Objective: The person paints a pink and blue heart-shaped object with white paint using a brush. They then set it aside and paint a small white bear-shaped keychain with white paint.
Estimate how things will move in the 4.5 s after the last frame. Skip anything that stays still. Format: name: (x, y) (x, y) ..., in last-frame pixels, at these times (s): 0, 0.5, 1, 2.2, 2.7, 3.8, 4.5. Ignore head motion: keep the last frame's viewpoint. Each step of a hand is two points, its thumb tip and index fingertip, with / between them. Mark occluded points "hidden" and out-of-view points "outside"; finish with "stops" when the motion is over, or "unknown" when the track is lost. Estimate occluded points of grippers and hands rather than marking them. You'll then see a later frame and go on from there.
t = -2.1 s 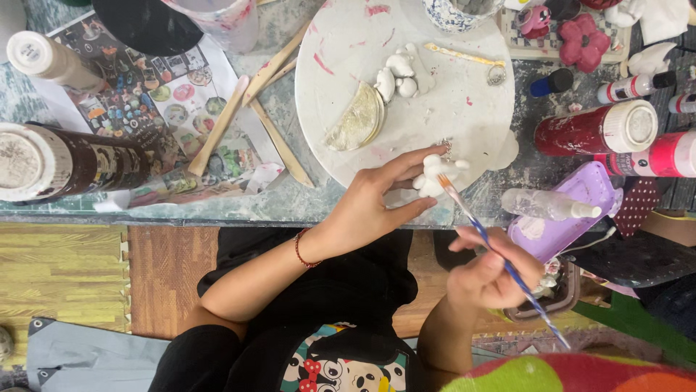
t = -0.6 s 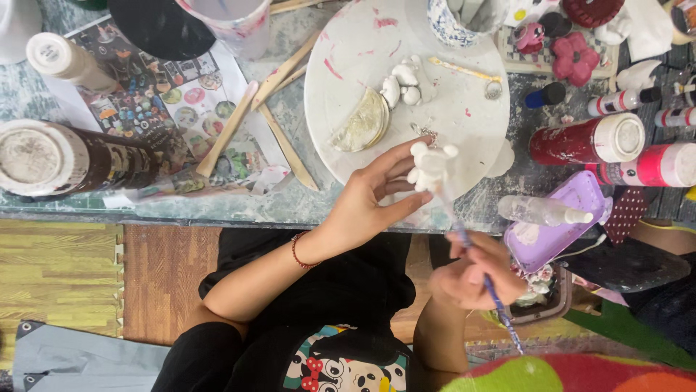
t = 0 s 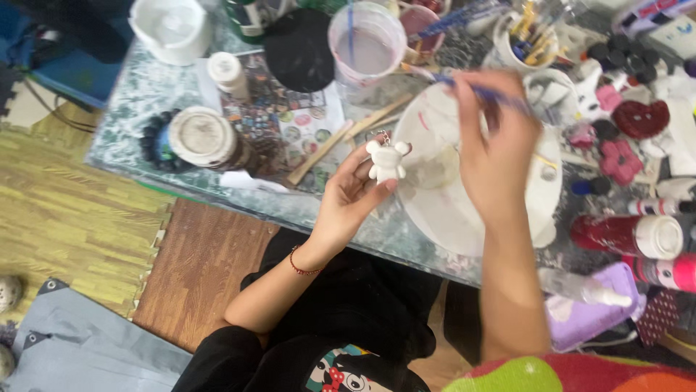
small white bear keychain: (386, 160) (379, 175) (412, 249) (402, 237) (401, 237) (392, 231) (367, 215)
blue-handled paintbrush: (478, 91) (457, 66) (541, 303) (438, 307) (439, 309) (443, 297) (413, 296)
left hand: (392, 187)/(386, 138) (350, 160)/(391, 155) (415, 210)/(460, 214) (398, 200)/(448, 213) (398, 198)/(448, 206) (389, 206)/(437, 211) (356, 193)/(400, 193)
right hand: (463, 92)/(465, 88) (473, 62)/(463, 63) (537, 289)/(533, 295) (429, 292)/(429, 277) (431, 296)/(435, 283) (435, 290)/(430, 277) (395, 267)/(400, 263)

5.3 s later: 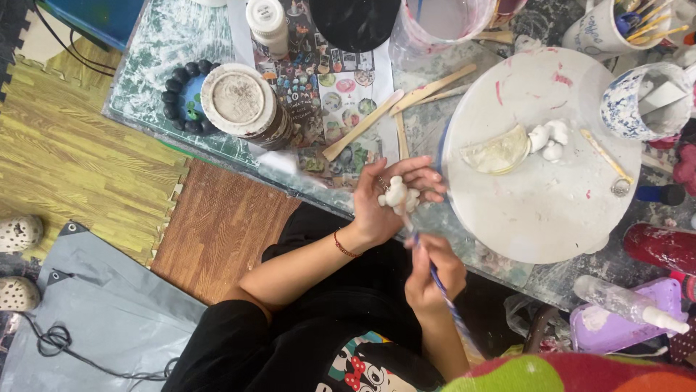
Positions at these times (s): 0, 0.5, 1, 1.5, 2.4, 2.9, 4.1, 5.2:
small white bear keychain: (398, 196) (401, 197) (403, 197) (404, 196) (407, 202) (402, 199) (384, 182) (391, 182)
blue-handled paintbrush: (437, 280) (463, 278) (444, 277) (437, 285) (466, 269) (461, 277) (463, 246) (414, 274)
left hand: (381, 158)/(434, 162) (388, 157)/(440, 170) (392, 156)/(444, 169) (393, 156)/(446, 170) (403, 163)/(460, 181) (394, 160)/(451, 172) (369, 148)/(421, 134) (370, 146)/(423, 135)
right hand: (426, 250)/(432, 250) (435, 248)/(447, 248) (424, 240)/(433, 237) (420, 248)/(433, 243) (446, 237)/(454, 237) (433, 240)/(443, 237) (454, 235)/(460, 226) (397, 241)/(406, 233)

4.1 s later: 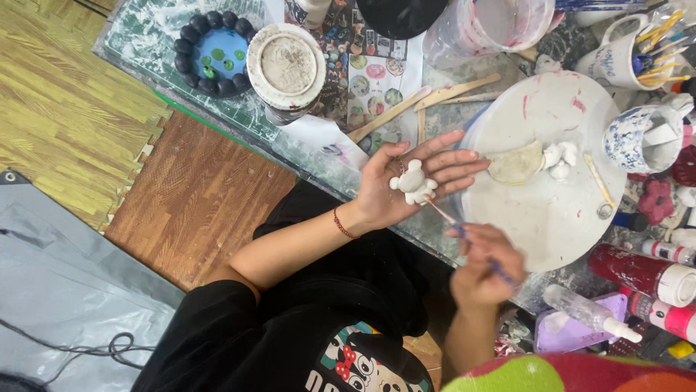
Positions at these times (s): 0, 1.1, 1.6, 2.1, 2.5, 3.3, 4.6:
blue-handled paintbrush: (485, 256) (430, 277) (465, 265) (428, 276) (433, 276) (460, 267) (435, 269)
right hand: (479, 245)/(482, 236) (415, 242)/(426, 235) (442, 233)/(448, 227) (413, 244)/(425, 239) (423, 246)/(434, 242) (449, 243)/(458, 238) (426, 243)/(437, 238)

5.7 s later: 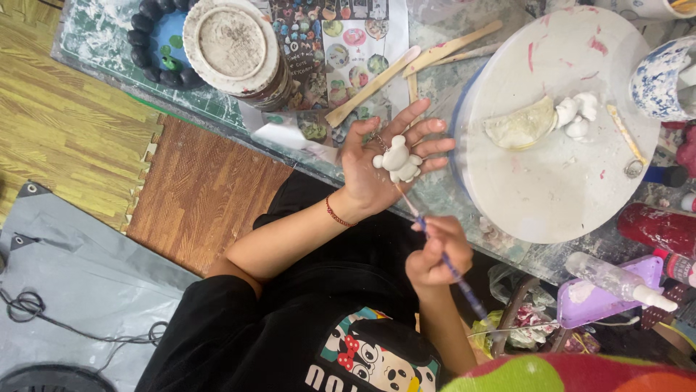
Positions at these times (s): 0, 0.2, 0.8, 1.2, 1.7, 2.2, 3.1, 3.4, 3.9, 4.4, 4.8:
blue-handled paintbrush: (445, 259) (463, 244) (452, 261) (455, 260) (451, 261) (634, 20) (496, 226) (451, 259) (459, 246) (432, 256) (434, 256)
left hand: (373, 117)/(432, 103) (374, 118)/(430, 102) (374, 116)/(430, 100) (374, 116)/(429, 102) (374, 116)/(428, 104) (370, 113)/(426, 75) (368, 109)/(435, 81) (369, 110)/(435, 85) (368, 111)/(434, 88) stops
right hand: (431, 240)/(433, 227) (448, 222)/(452, 214) (441, 239)/(446, 227) (445, 239)/(454, 228) (442, 242)/(450, 231) (589, 11)/outside (504, 224)/(512, 219) (438, 246)/(449, 233) (449, 237)/(459, 220) (425, 246)/(434, 237) (426, 244)/(438, 236)

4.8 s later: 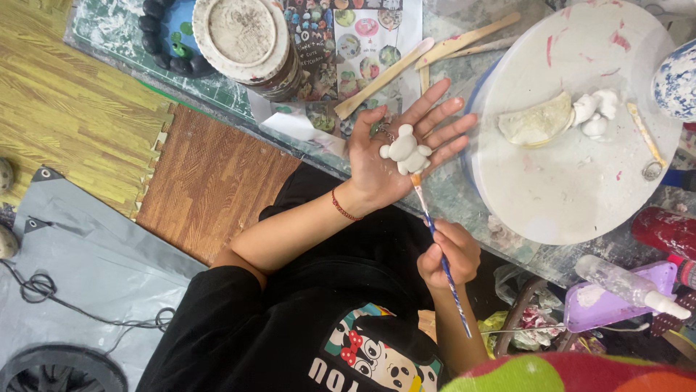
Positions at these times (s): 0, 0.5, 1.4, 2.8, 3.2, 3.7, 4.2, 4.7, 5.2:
small white bear keychain: (406, 149) (405, 148) (406, 149) (408, 150) (407, 150) (408, 151) (408, 152) (408, 150) (429, 157)
blue-handled paintbrush: (442, 255) (445, 252) (447, 243) (419, 257) (423, 258) (425, 253) (426, 262) (465, 204) (479, 202)
left hand: (381, 106)/(446, 88) (381, 104)/(445, 87) (383, 106)/(445, 89) (386, 108)/(449, 93) (385, 110)/(449, 95) (385, 109)/(450, 96) (386, 110)/(451, 97) (382, 113)/(439, 110) (403, 127)/(462, 114)
right hand: (434, 242)/(446, 234) (436, 245)/(449, 236) (443, 234)/(452, 227) (414, 249)/(418, 245) (416, 246)/(423, 241) (417, 242)/(425, 234) (416, 246)/(421, 235) (395, 186)/(426, 197) (438, 174)/(454, 201)

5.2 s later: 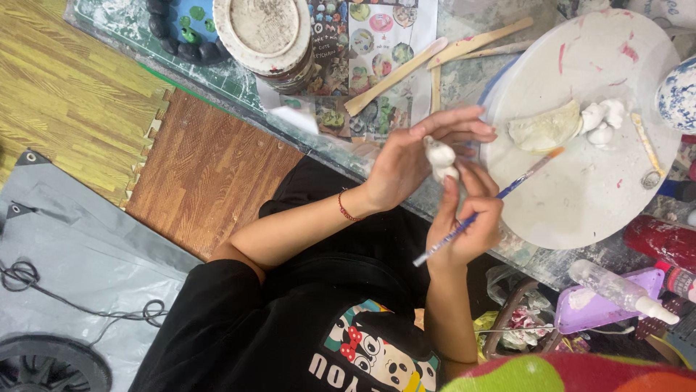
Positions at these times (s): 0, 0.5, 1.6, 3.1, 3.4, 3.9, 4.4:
small white bear keychain: (440, 159) (414, 155) stops
blue-handled paintbrush: (488, 206) (545, 203) (517, 213) (452, 252) (460, 262) (438, 259) (447, 252)
left hand: (419, 127)/(476, 118) (398, 112)/(463, 98) (399, 113)/(469, 107) (402, 113)/(467, 106) (400, 111)/(464, 104) (399, 116)/(459, 104) (401, 117)/(461, 111)
right hand: (449, 176)/(463, 203) (543, 241)/(525, 205) (552, 221)/(553, 208) (446, 238)/(455, 225) (455, 248)/(462, 232) (433, 241)/(441, 227) (433, 233)/(444, 224)

